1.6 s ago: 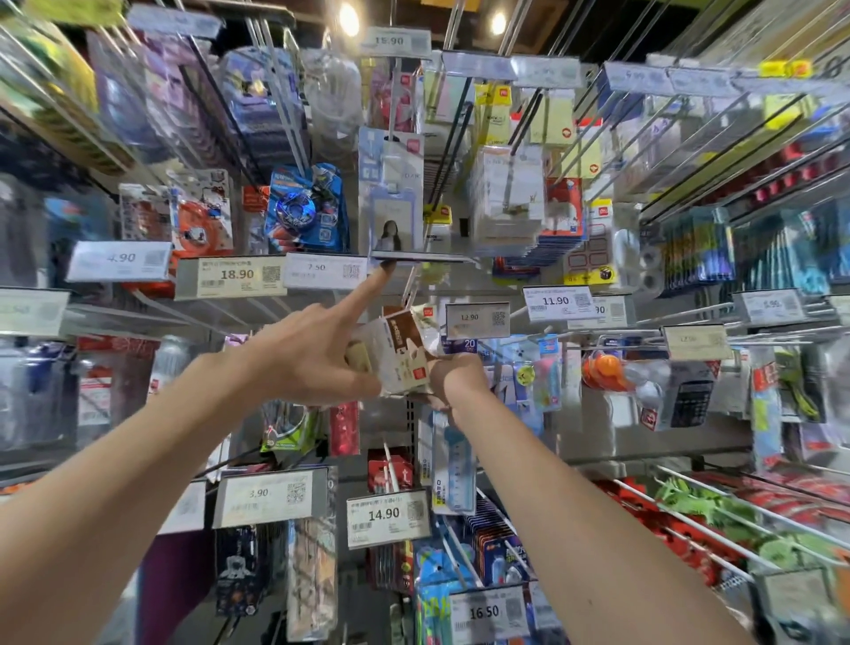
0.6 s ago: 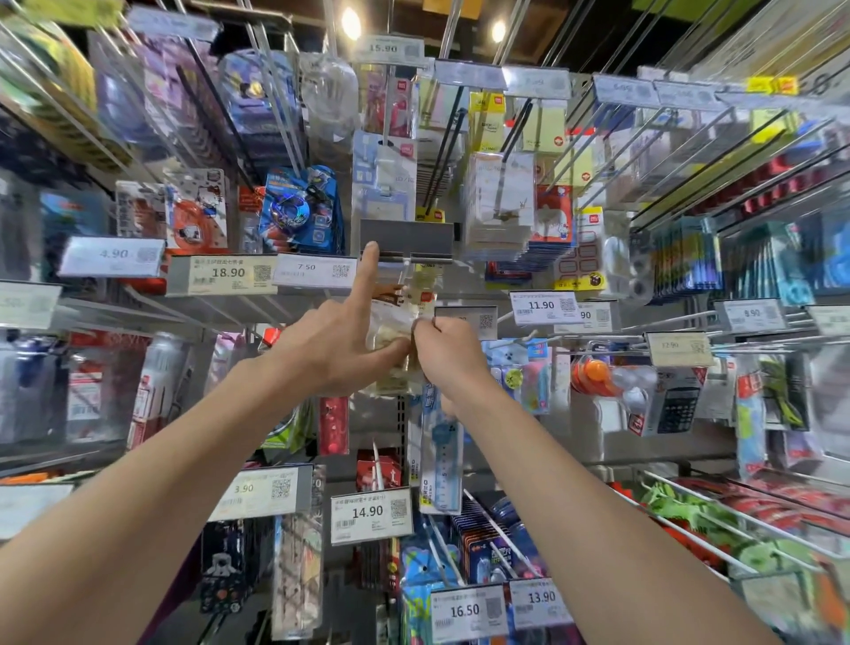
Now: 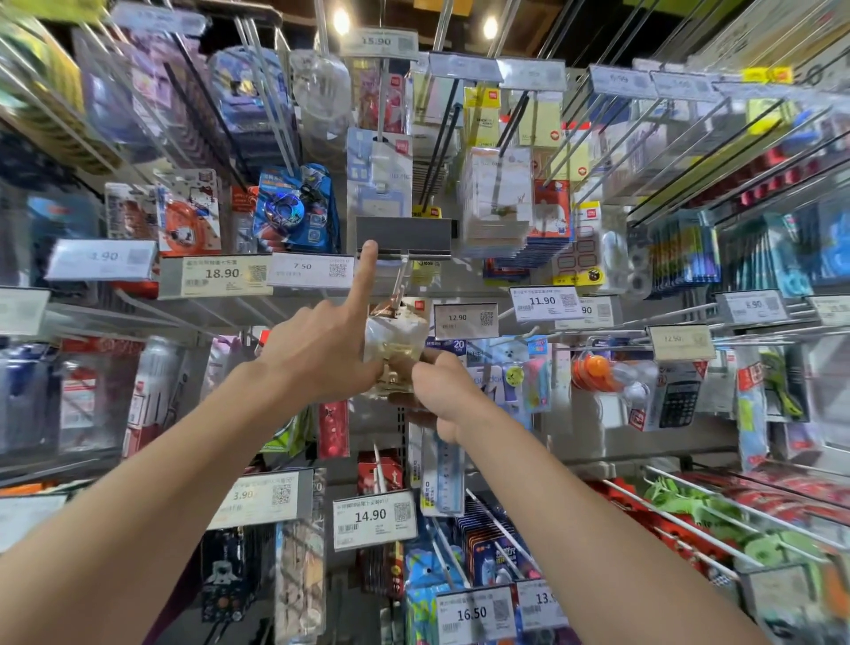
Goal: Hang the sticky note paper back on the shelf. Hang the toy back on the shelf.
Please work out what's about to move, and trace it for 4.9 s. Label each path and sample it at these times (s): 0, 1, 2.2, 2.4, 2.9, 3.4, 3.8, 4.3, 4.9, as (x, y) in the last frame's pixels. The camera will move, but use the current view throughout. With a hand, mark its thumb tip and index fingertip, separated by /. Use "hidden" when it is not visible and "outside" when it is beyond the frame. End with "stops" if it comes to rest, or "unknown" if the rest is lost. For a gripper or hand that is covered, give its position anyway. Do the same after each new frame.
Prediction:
4.50 flip-up price tag: (404, 235) (401, 269) stops
left hand: (378, 354)/(372, 238) (369, 450)/(369, 440) unknown
right hand: (400, 369)/(398, 362) (416, 445)/(420, 437) unknown

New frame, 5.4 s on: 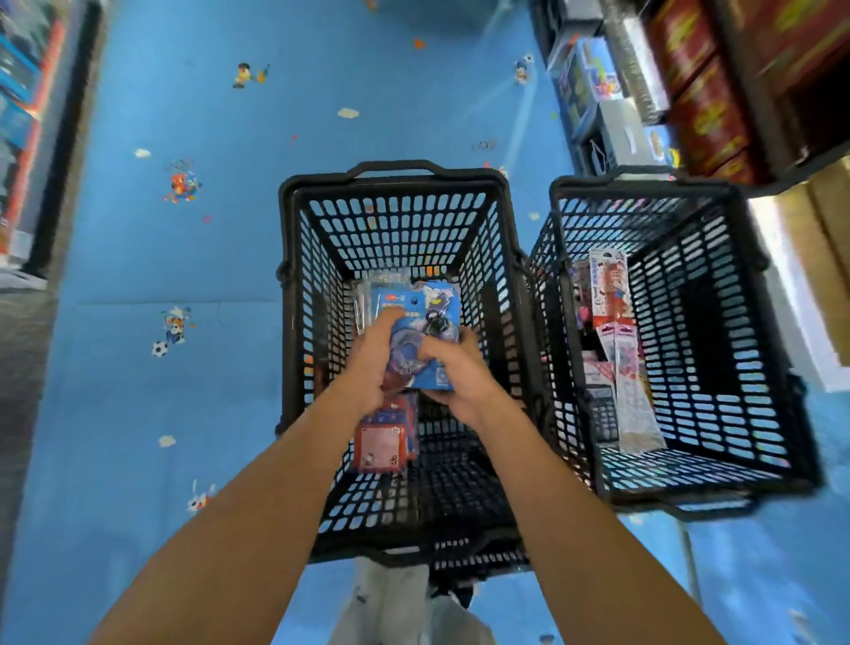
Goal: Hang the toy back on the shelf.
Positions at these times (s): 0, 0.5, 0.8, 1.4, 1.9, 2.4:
blue carded toy pack: (424, 336) (517, 461) (620, 563) outside hidden hidden
blue carded toy pack: (388, 313) (518, 490) outside outside hidden hidden
left hand: (413, 309)/(421, 333) (502, 493)/(524, 483) (612, 621)/(629, 599) outside unknown
right hand: (414, 355)/(432, 328) (546, 545)/(557, 487) outside/(652, 609) outside unknown

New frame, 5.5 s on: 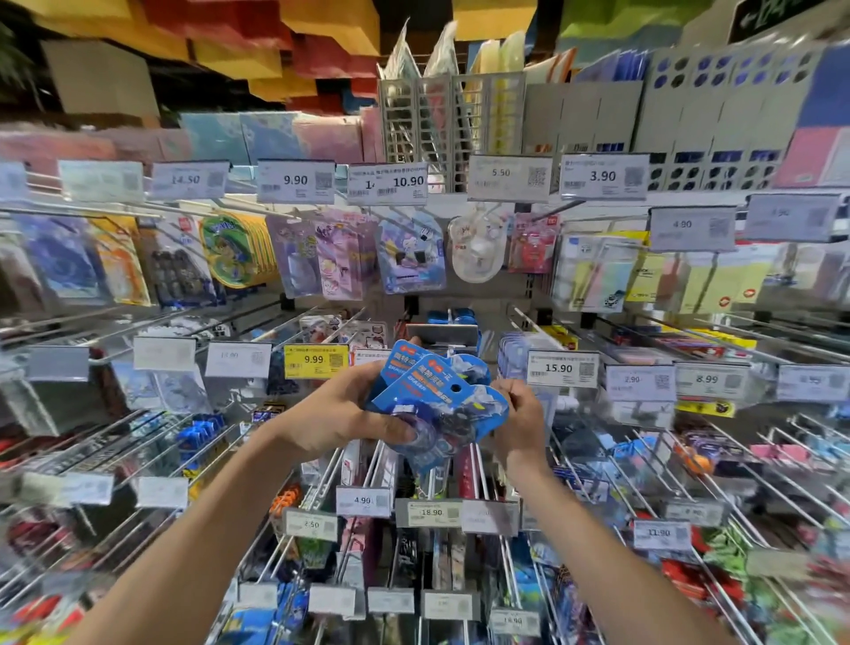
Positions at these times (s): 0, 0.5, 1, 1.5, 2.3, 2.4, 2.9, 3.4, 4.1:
blue carded toy pack: (445, 406) (482, 418) (499, 442) (476, 391) (452, 363) (459, 362) (459, 362) (459, 362) hidden
blue carded toy pack: (414, 368) (412, 381) (413, 417) (424, 417) (427, 410) (428, 411) (445, 406) (466, 420) (451, 382)
left hand: (409, 432)/(426, 384) (423, 393)/(428, 372) (410, 381)/(410, 385) (412, 385)/(424, 381) (403, 386)/(423, 376) (403, 384)/(423, 368) (414, 383)/(436, 368) (420, 394)/(424, 395) (411, 401)/(421, 395)
right hand: (488, 387)/(482, 394) (469, 423)/(469, 429) (506, 432)/(499, 421) (461, 399)/(469, 414) (467, 366)/(484, 384) (469, 376)/(489, 389) (433, 438)/(437, 435) (468, 435)/(478, 438) (461, 381)/(474, 382)

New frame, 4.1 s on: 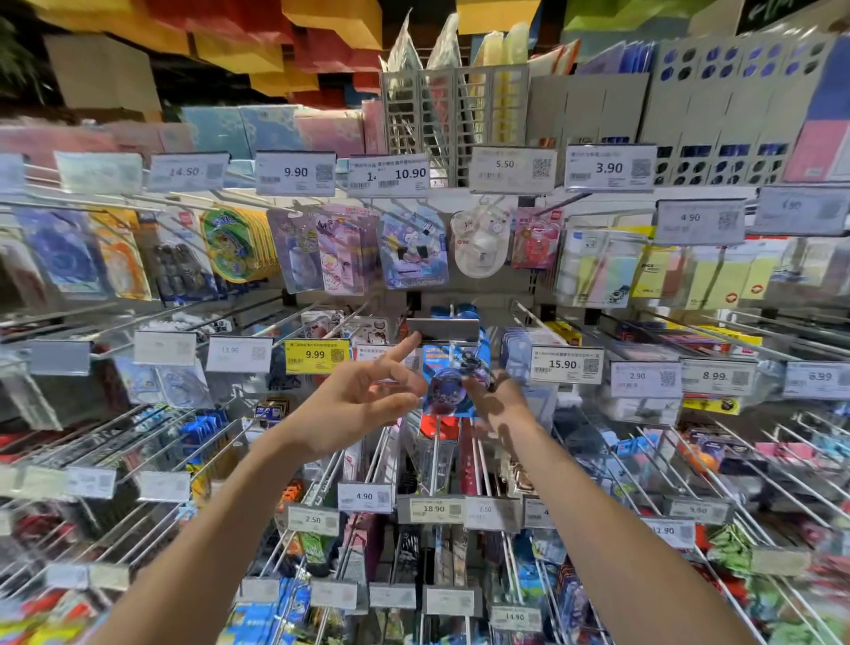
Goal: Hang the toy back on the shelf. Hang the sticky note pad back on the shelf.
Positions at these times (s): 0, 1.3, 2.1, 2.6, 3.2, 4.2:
13.90 flip-up price tag: (442, 330) (450, 366) stops
left hand: (412, 397)/(422, 391) outside/(387, 634) unknown
right hand: (463, 377)/(476, 378) (435, 642)/(427, 606) unknown

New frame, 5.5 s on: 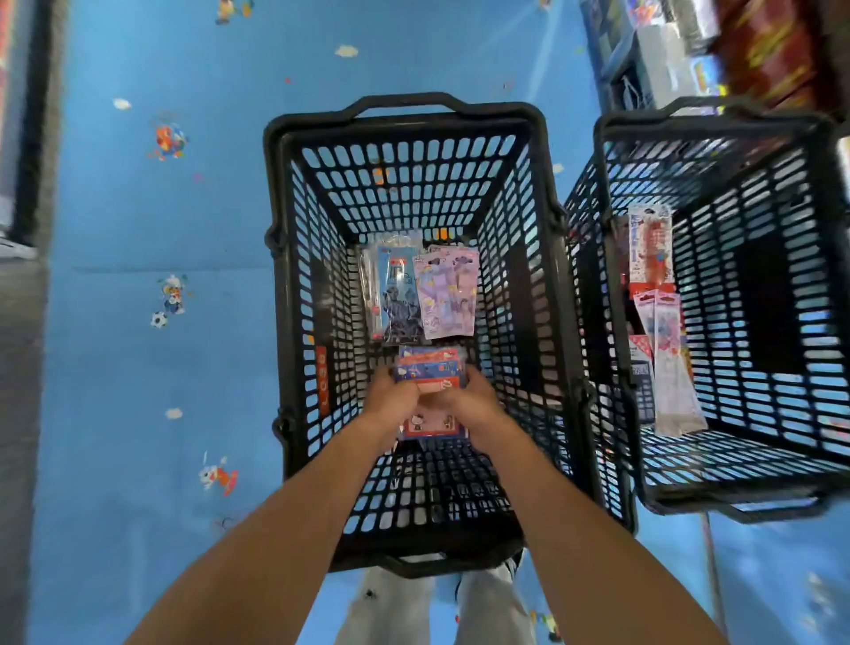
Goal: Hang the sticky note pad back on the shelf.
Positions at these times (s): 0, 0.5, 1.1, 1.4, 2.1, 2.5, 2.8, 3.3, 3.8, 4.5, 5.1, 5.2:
pink Hello Kitty sticky note pad: (432, 392) (496, 455) outside outside outside hidden hidden hidden hidden hidden hidden hidden
blue and red sticky note pad stack: (438, 439) (484, 518) outside outside hidden hidden hidden hidden hidden hidden hidden hidden
left hand: (432, 389)/(417, 369) (488, 471)/(495, 449) outside outside unknown
right hand: (412, 406)/(430, 375) (478, 474)/(485, 428) outside outside unknown

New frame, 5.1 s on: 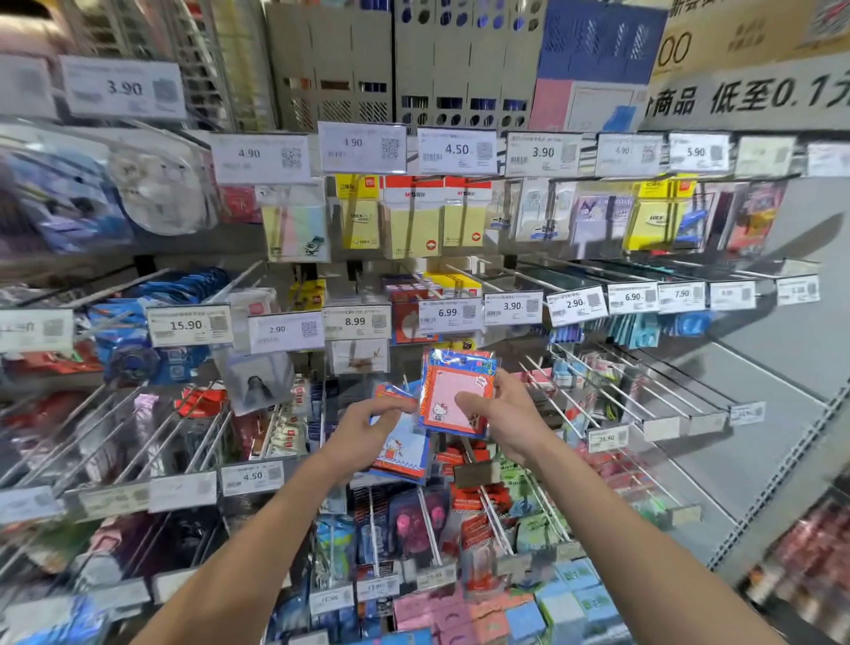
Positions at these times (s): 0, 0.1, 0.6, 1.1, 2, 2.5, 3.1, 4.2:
pink Hello Kitty sticky note pad: (456, 395) (449, 397) (442, 400) (456, 408) (500, 382) (459, 372) (444, 350) (435, 341)
blue and red sticky note pad stack: (402, 436) (412, 441) (419, 447) (429, 454) (399, 446) (396, 406) (379, 400) (382, 401)
6.99 flip-up price tag: (450, 315) (450, 315) (450, 315) (450, 315) (450, 315) (448, 300) (447, 284) (446, 285)
left hand: (397, 408)/(412, 394) (403, 408)/(426, 408) (430, 407)/(436, 399) (445, 407)/(451, 407) (421, 457)/(426, 374) (416, 419)/(425, 301) (396, 413)/(415, 287) (400, 413)/(415, 289)
right hand: (457, 404)/(458, 379) (452, 406)/(453, 383) (454, 378)/(454, 370) (455, 374)/(461, 385) (500, 390)/(499, 373) (463, 380)/(467, 358) (448, 355)/(454, 340) (434, 339)/(439, 351)

